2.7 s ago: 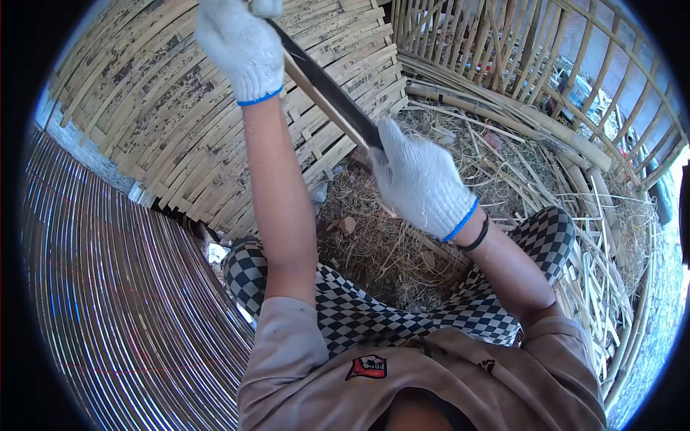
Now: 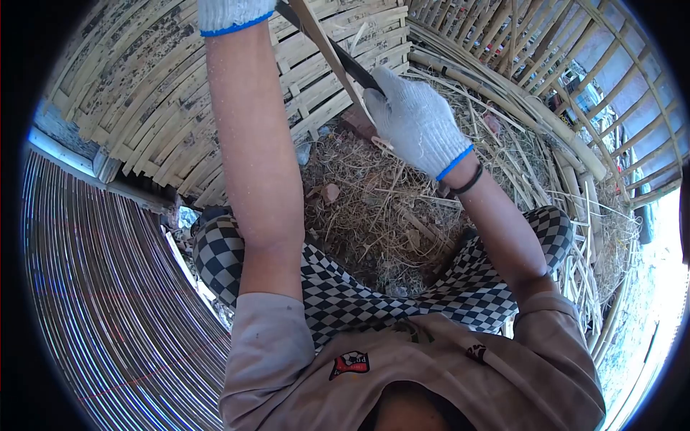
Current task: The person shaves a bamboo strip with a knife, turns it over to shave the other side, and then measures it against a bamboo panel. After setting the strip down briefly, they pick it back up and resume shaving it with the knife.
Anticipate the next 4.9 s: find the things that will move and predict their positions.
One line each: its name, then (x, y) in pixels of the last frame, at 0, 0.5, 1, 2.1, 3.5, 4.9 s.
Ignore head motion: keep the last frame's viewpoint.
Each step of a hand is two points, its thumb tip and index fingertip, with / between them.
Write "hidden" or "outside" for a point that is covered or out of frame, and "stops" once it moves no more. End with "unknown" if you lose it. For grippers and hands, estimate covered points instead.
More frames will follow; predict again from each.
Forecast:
long bamboo strip: hidden hidden (287, 26) (283, 41) (276, 47) (272, 39)
large knife with metal handle: hidden hidden (347, 92) (317, 78) (323, 80) (358, 98)

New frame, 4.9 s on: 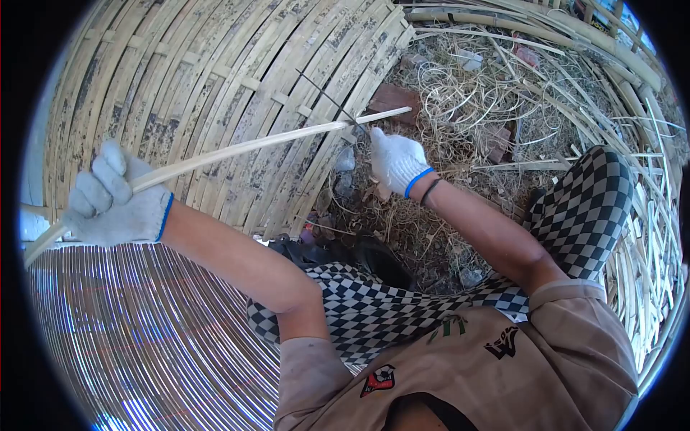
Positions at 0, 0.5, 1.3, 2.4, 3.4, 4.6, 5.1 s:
long bamboo strip: (199, 161) (212, 157) (201, 157) (208, 151) (206, 169) (193, 171) (149, 155)
large knife with metal handle: (345, 112) (353, 114) (377, 114) (414, 125) (420, 130) (400, 116) (345, 98)
left hand: (70, 201)/(97, 221) (73, 203)/(100, 220) (67, 197)/(97, 220) (68, 199)/(94, 217) (85, 283)/(105, 251) (70, 285)/(89, 265) (60, 243)/(63, 186)
right hand: (378, 155)/(379, 145) (379, 156)/(384, 141) (408, 143)/(407, 136) (417, 153)/(420, 146) (424, 160)/(428, 157) (407, 138)/(412, 136) (374, 125)/(379, 116)

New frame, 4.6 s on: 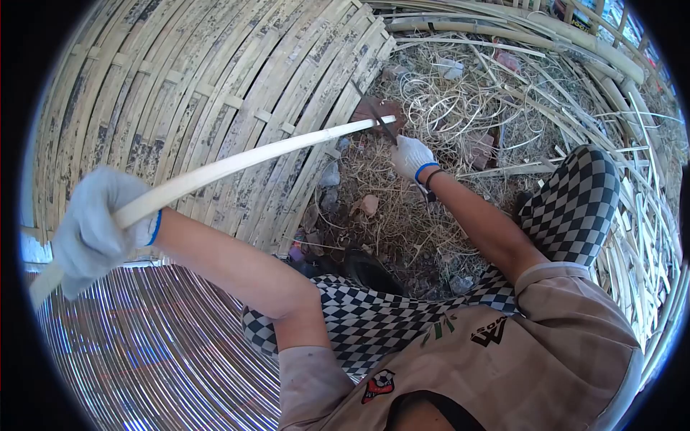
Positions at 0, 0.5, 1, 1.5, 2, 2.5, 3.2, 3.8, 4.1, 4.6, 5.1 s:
long bamboo strip: (189, 182) (146, 164) (113, 212) (137, 288) (136, 271) (124, 220) (86, 203) (120, 214) (128, 249) (140, 262) (146, 254)
large knife with metal handle: (385, 127) (332, 110) (311, 113) (226, 164) (339, 166) (203, 265) (159, 198) (189, 16) (264, 139) (210, 175) (211, 174)
left hand: (66, 294)/(85, 274) (56, 250)/(60, 191) (53, 252)/(44, 196) (51, 287)/(87, 258) (55, 270)/(84, 226) (49, 237)/(65, 151) (51, 216)/(60, 156) (69, 229)/(77, 176) (67, 257)/(85, 226) (67, 266)/(92, 232) (66, 260)/(96, 223)
right hand: (392, 149)/(398, 147) (361, 136)/(365, 127) (347, 152)/(360, 141) (267, 208)/(287, 182) (343, 163)/(340, 185) (215, 259)/(228, 292) (112, 148)/(144, 207) (175, 0)/(208, 103) (276, 172)/(296, 158) (241, 206)/(261, 180) (237, 207)/(255, 179)

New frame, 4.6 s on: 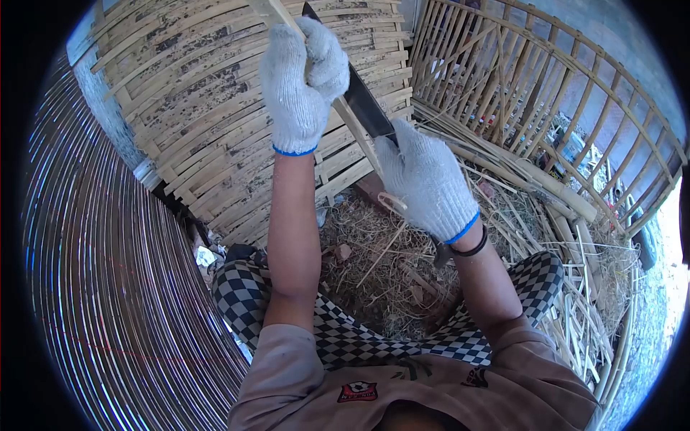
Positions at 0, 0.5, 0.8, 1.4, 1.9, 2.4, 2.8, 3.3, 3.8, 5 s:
long bamboo strip: (341, 106) (343, 108) (338, 110) (332, 107) (343, 101) (342, 92) (316, 83) (334, 93) (327, 94) (296, 110)
large knife with metal handle: (375, 121) (377, 120) (373, 123) (356, 115) (357, 114) (364, 127) (362, 135) (374, 150) (367, 148) (388, 189)
left hand: (270, 31)/(314, 56) (269, 28)/(315, 57) (270, 32)/(315, 59) (247, 34)/(293, 61) (256, 31)/(303, 59) (253, 27)/(289, 60) (233, 18)/(262, 49) (228, 13)/(277, 49) (219, 10)/(265, 48) (208, 31)/(211, 66)
right hand: (385, 146)/(398, 144) (382, 145)/(393, 142) (379, 151)/(391, 145) (364, 137)/(376, 140) (366, 139)/(377, 140) (372, 156)/(379, 157) (372, 163)/(379, 163) (381, 182)/(386, 176) (376, 180)/(383, 175) (387, 212)/(393, 209)

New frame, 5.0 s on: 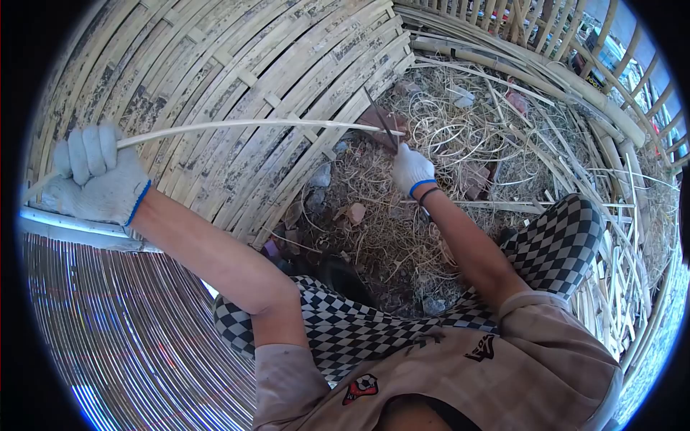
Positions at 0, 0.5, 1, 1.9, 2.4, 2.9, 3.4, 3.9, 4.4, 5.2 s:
long bamboo strip: (194, 127) (202, 131) (207, 132) (150, 137) (93, 166) (90, 201) (69, 231) (67, 238) (71, 241) (81, 216)
large knife with metal handle: (389, 133) (395, 136) (404, 143) (411, 152) (374, 108) (279, 200) (281, 204) (271, 194) (262, 177) (239, 171)
left hand: (49, 172)/(75, 186) (40, 182)/(76, 191) (47, 179)/(79, 189) (57, 170)/(74, 144) unknown
right hand: (393, 162)/(401, 155) (399, 163)/(402, 158) (408, 165)/(412, 160) (405, 166)/(416, 173) (385, 147)/(388, 128) (310, 251)/(326, 223) (328, 252)/(332, 231) (314, 245)/(323, 220) (286, 232)/(311, 230) (277, 209)/(294, 197)

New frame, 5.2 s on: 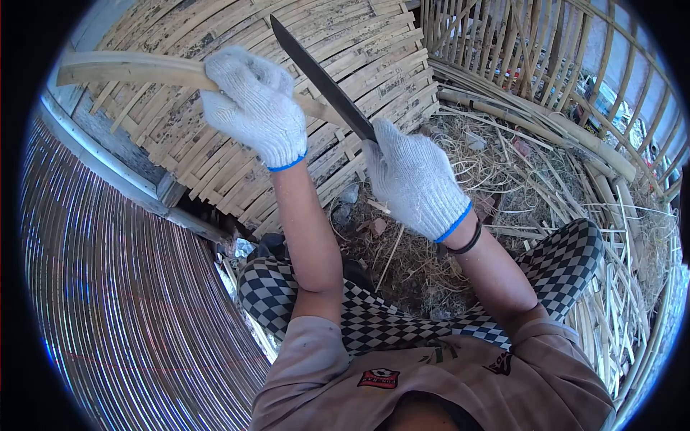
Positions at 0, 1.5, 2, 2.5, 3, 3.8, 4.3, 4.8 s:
long bamboo strip: (237, 84) (275, 104) (275, 105) (261, 110) (268, 118) (284, 118) (284, 123) (280, 126)
large knife with metal handle: (354, 119) (348, 123) (398, 161) (413, 152) (351, 135) (346, 137) (343, 140) (358, 142)
left hand: (216, 53)/(245, 50) (197, 72)/(229, 95) (182, 73)/(210, 95) (171, 98)/(205, 112) (161, 104)/(207, 118) (166, 82)/(196, 116) (156, 94)/(193, 118) (149, 99)/(187, 118)
right hand: (373, 147)/(383, 144) (364, 162)/(370, 153) (390, 172)/(393, 174) (406, 175)/(404, 175) (366, 181)/(376, 171) (378, 180)/(383, 172) (381, 183)/(382, 172) (387, 184)/(387, 178)

